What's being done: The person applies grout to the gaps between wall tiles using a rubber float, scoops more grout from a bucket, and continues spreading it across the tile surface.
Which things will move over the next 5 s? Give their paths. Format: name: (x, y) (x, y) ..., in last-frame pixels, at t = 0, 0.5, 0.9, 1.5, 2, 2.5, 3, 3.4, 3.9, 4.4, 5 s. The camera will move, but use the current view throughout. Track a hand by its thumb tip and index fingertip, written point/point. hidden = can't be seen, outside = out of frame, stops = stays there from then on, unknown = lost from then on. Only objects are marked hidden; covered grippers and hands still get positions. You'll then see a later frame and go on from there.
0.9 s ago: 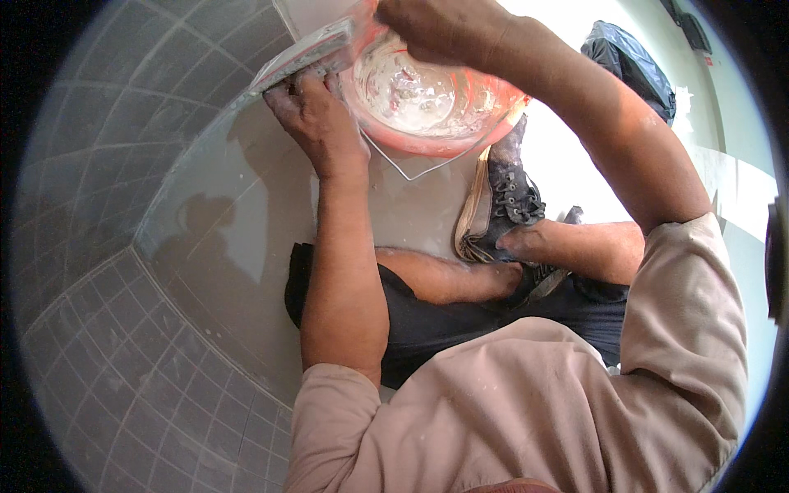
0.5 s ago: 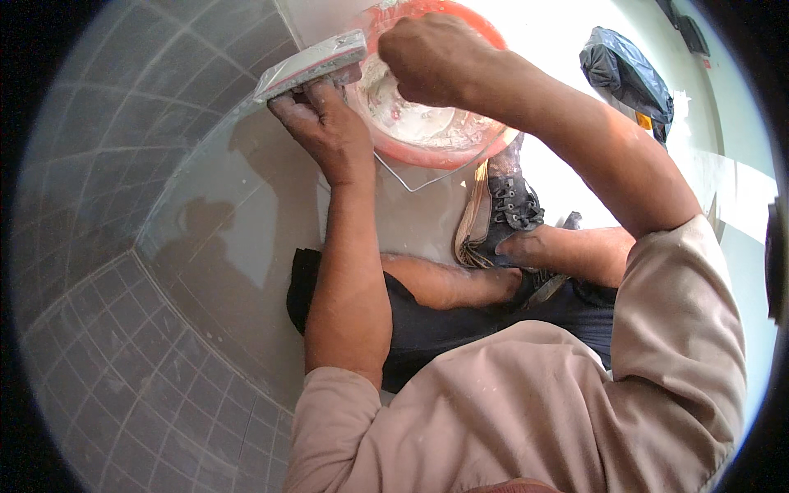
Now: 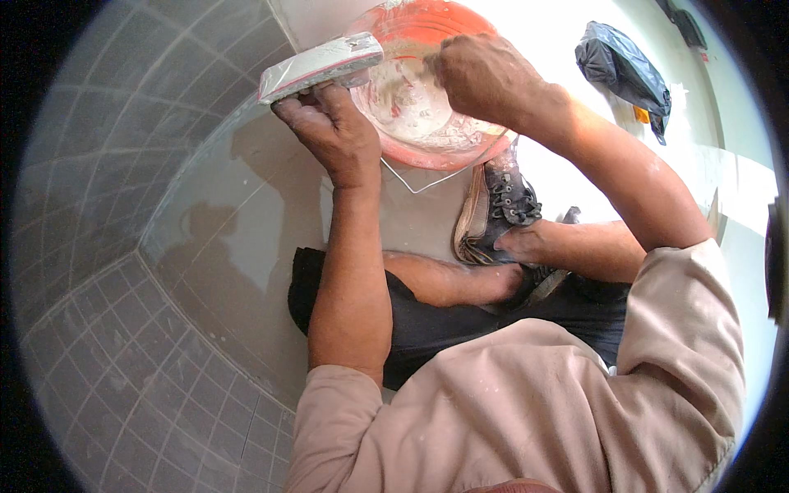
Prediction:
rubber grout float with pink edge: (320, 68) (341, 64) (342, 69) (311, 76) (349, 74) (386, 109) (351, 161) (352, 298) (339, 297) (258, 347) (275, 391)
grout-covered putty knife: (428, 68) (431, 68) (417, 114) (440, 87) (483, 19) (460, 89) (473, 71) (349, 314) (349, 314) hidden hidden
left hand: (323, 82)/(302, 73) (343, 78)/(312, 65) (350, 73)/(316, 62) (319, 84)/(306, 78) (335, 94)/(311, 70) (367, 115)/(356, 75) (331, 203)/(310, 133) (337, 337)/(314, 305) (358, 389)/(349, 401) (359, 386)/(355, 404) (358, 387)/(354, 405)
right hand: (449, 78)/(440, 75) (450, 91)/(435, 79) (434, 126)/(440, 125) (482, 80)/(463, 80) (555, 88)/(528, 43) (530, 118)/(507, 86) (523, 66)/(511, 43) (383, 267)/(354, 280) (362, 289)/(319, 276) (266, 349)/(249, 338) (276, 384)/(274, 383)

